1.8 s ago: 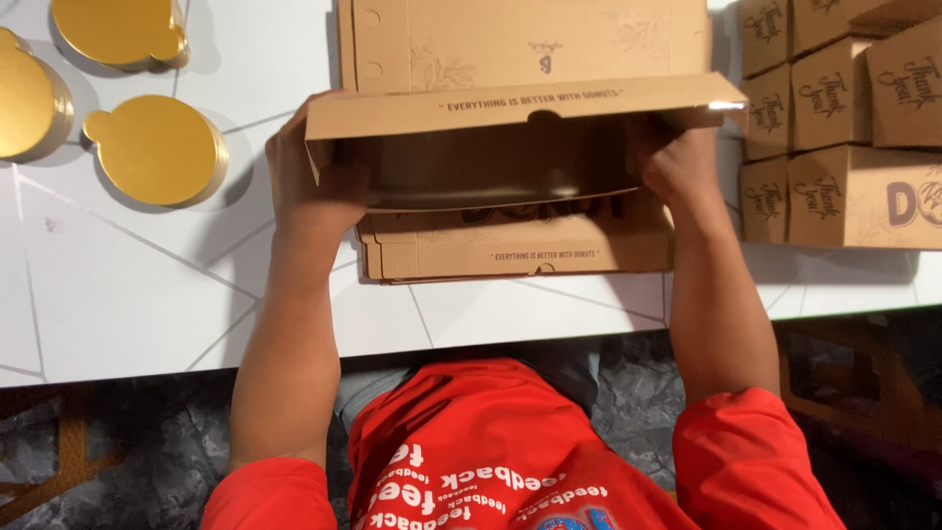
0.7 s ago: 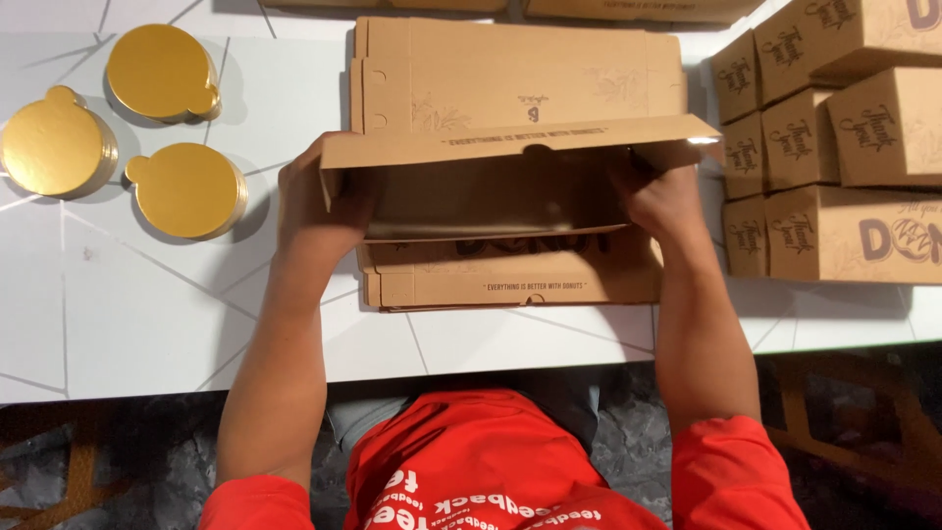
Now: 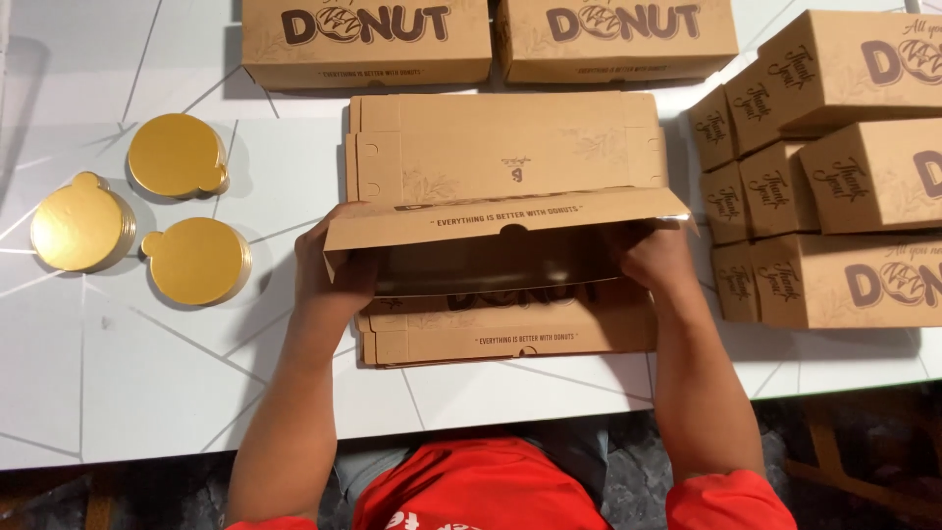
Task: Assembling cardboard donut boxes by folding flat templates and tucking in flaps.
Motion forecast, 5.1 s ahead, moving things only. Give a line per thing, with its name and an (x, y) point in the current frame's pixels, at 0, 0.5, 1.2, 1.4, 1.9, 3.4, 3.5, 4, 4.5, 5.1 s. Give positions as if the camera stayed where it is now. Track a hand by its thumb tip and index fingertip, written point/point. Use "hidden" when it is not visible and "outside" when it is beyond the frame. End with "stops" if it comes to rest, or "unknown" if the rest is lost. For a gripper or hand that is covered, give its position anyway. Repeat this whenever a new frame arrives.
brown cardboard donut box: (500, 243) (503, 244) (508, 245) (515, 243) (508, 239) (511, 234) (513, 230) stops
left hand: (379, 227)/(381, 204) (374, 233)/(378, 202) (383, 238)/(380, 208) (412, 304)/(385, 194) (401, 300)/(378, 193) (426, 314)/(410, 213) (426, 298)/(425, 201) (357, 288)/(414, 221) (354, 286)/(400, 243) (455, 284)/(458, 197)
right hand: (597, 219)/(608, 211) (615, 211)/(613, 207) (598, 211)/(603, 207) (602, 211)/(608, 201) (576, 273)/(618, 220) (595, 299)/(605, 194) (592, 291)/(601, 187) (593, 276)/(600, 184) (588, 283)/(592, 188) (519, 279)/(522, 195)

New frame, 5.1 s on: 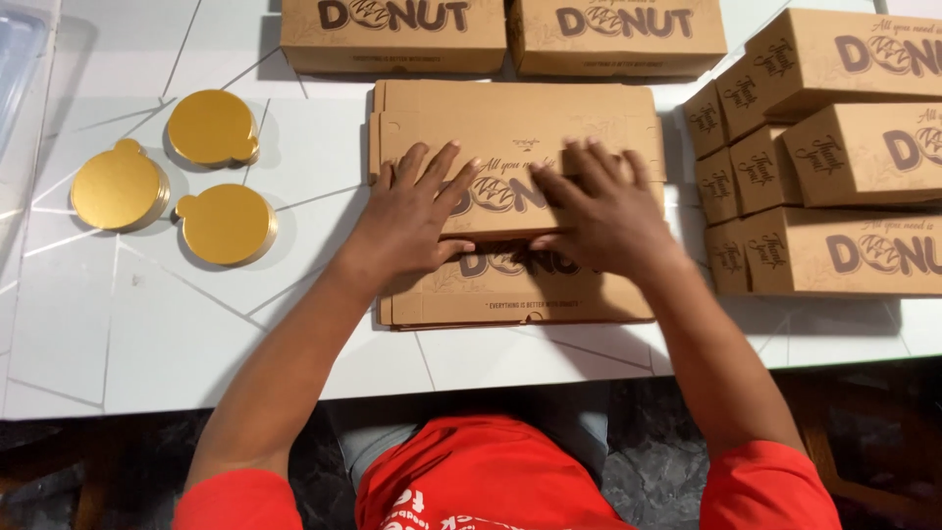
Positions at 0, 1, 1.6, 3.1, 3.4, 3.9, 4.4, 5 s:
brown cardboard donut box: (518, 194) (519, 199) (520, 198) (519, 211) (501, 216) (476, 215) stops
left hand: (468, 250)/(473, 169) (448, 248)/(461, 165) (450, 248)/(464, 164) (377, 184)/(435, 157) (411, 208)/(465, 146) (621, 203)/(649, 185) (610, 189)/(649, 190) (620, 272)/(628, 255)
right hand: (528, 245)/(532, 164) (493, 238)/(506, 174) (595, 245)/(602, 165) (607, 225)/(640, 169) (603, 216)/(609, 170) (605, 222)/(589, 219) (613, 225)/(600, 235) (621, 225)/(620, 212)

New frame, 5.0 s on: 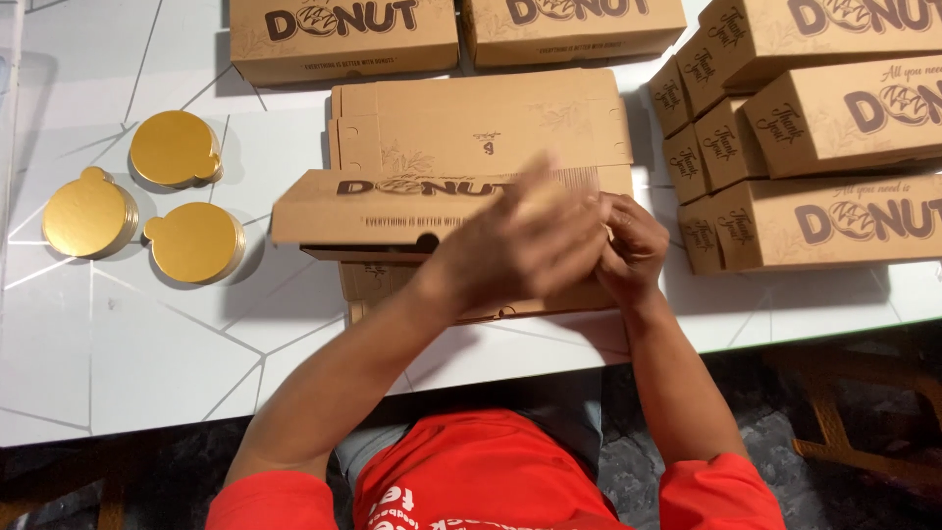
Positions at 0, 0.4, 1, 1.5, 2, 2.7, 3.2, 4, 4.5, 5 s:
brown cardboard donut box: (437, 213) (427, 214) (424, 215) stops
left hand: (580, 265)/(586, 247) (569, 260)/(526, 287) (561, 241)/(552, 250) (551, 242)/(546, 254) (548, 240)/(546, 244) (536, 249)/(536, 255) (539, 255)/(538, 267) (545, 259)/(541, 275) (548, 251)/(544, 273) (525, 259)/(533, 276)
right hand: (587, 216)/(583, 203) (580, 221)/(579, 210) (576, 222)/(573, 210) (563, 226)/(565, 220) (562, 227)/(563, 223) (566, 226)/(567, 222) (561, 228)/(565, 227) (566, 233)/(563, 234) stops

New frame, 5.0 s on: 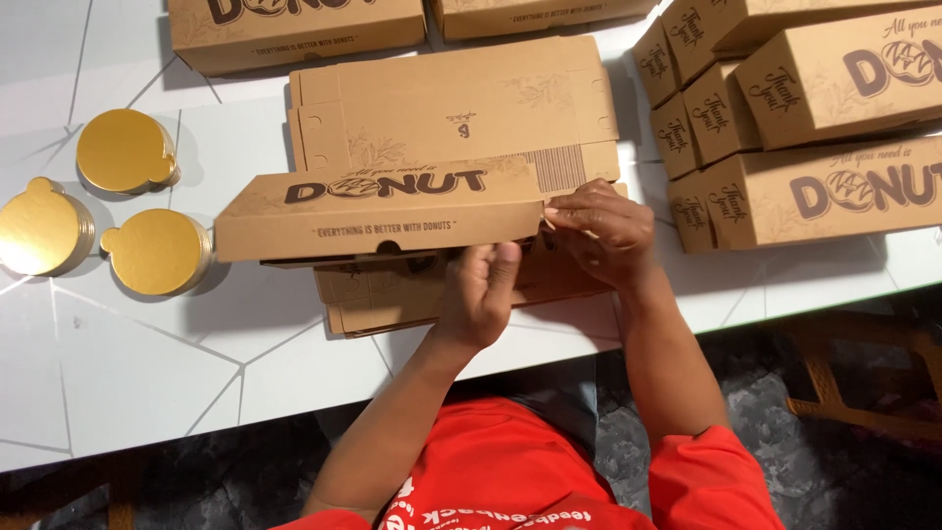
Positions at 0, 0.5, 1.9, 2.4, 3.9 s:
brown cardboard donut box: (386, 209) (409, 214) (454, 198) (448, 202) (439, 201)
left hand: (505, 248)/(515, 264) (525, 221)/(523, 218) (326, 262)/(365, 210) (336, 261)/(368, 212) (324, 257)/(361, 213)
right hand: (553, 214)/(546, 220) (556, 198)/(569, 167) (583, 220)/(561, 157) (431, 246)/(418, 155) (419, 257)/(393, 189)

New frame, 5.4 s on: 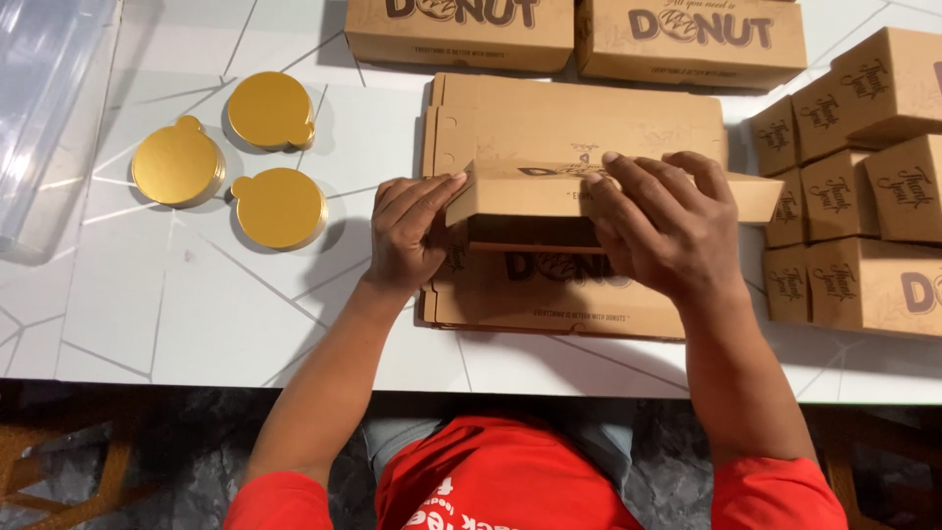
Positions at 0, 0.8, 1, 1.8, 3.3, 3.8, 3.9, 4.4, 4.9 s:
brown cardboard donut box: (596, 203) (614, 204) (616, 204) (637, 195) (640, 178) stops
left hand: (446, 196)/(468, 175) (451, 189)/(467, 174) (454, 194)/(472, 177) (472, 207)/(487, 196) (480, 217)/(491, 213) (488, 229)/(492, 225) (489, 231)/(491, 225) (491, 228)/(492, 224) (496, 227)/(493, 225)
right hand: (598, 201)/(593, 180) (517, 237)/(522, 223) (493, 245)/(504, 219) (497, 245)/(502, 249) (517, 252)/(533, 258) (509, 247)/(520, 258) (510, 244)/(518, 256) (507, 248)/(519, 255) (521, 244)/(512, 244)

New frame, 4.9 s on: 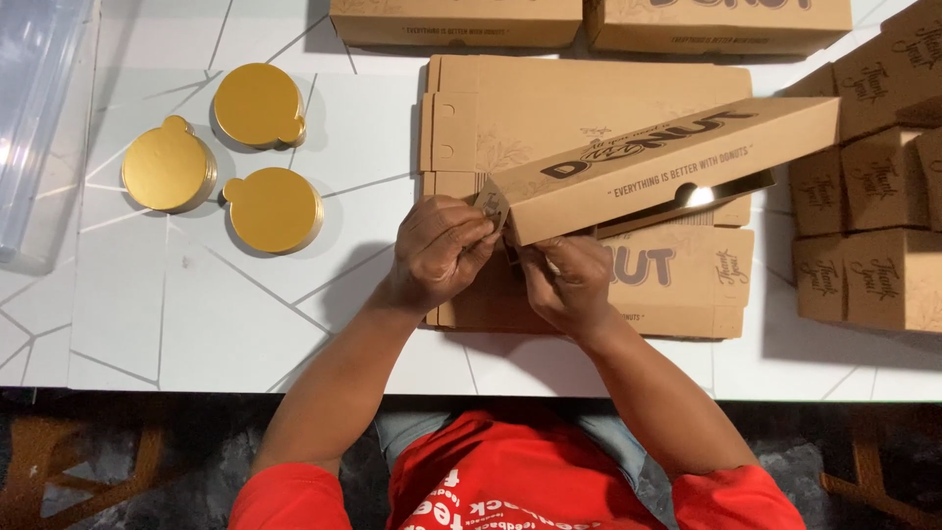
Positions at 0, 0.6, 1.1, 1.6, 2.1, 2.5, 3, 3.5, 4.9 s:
brown cardboard donut box: (658, 171) (655, 173) (650, 169) (644, 161) (643, 160) (597, 186) (602, 199) (586, 196) (586, 197)
left hand: (498, 231)/(494, 228) (495, 233)/(495, 231) (499, 242)/(494, 241) (506, 249)/(500, 248) (483, 212)/(476, 212) (417, 221)/(414, 197) (440, 226)/(436, 163) (410, 209)/(421, 213) (406, 194)/(417, 198)
right hand: (528, 243)/(517, 245) (533, 248)/(524, 246) (528, 245)/(525, 255) (526, 237)/(530, 241) (518, 224)/(515, 221) (708, 223)/(755, 236) (756, 199)/(809, 155) (739, 208)/(796, 162) (734, 221)/(785, 168)

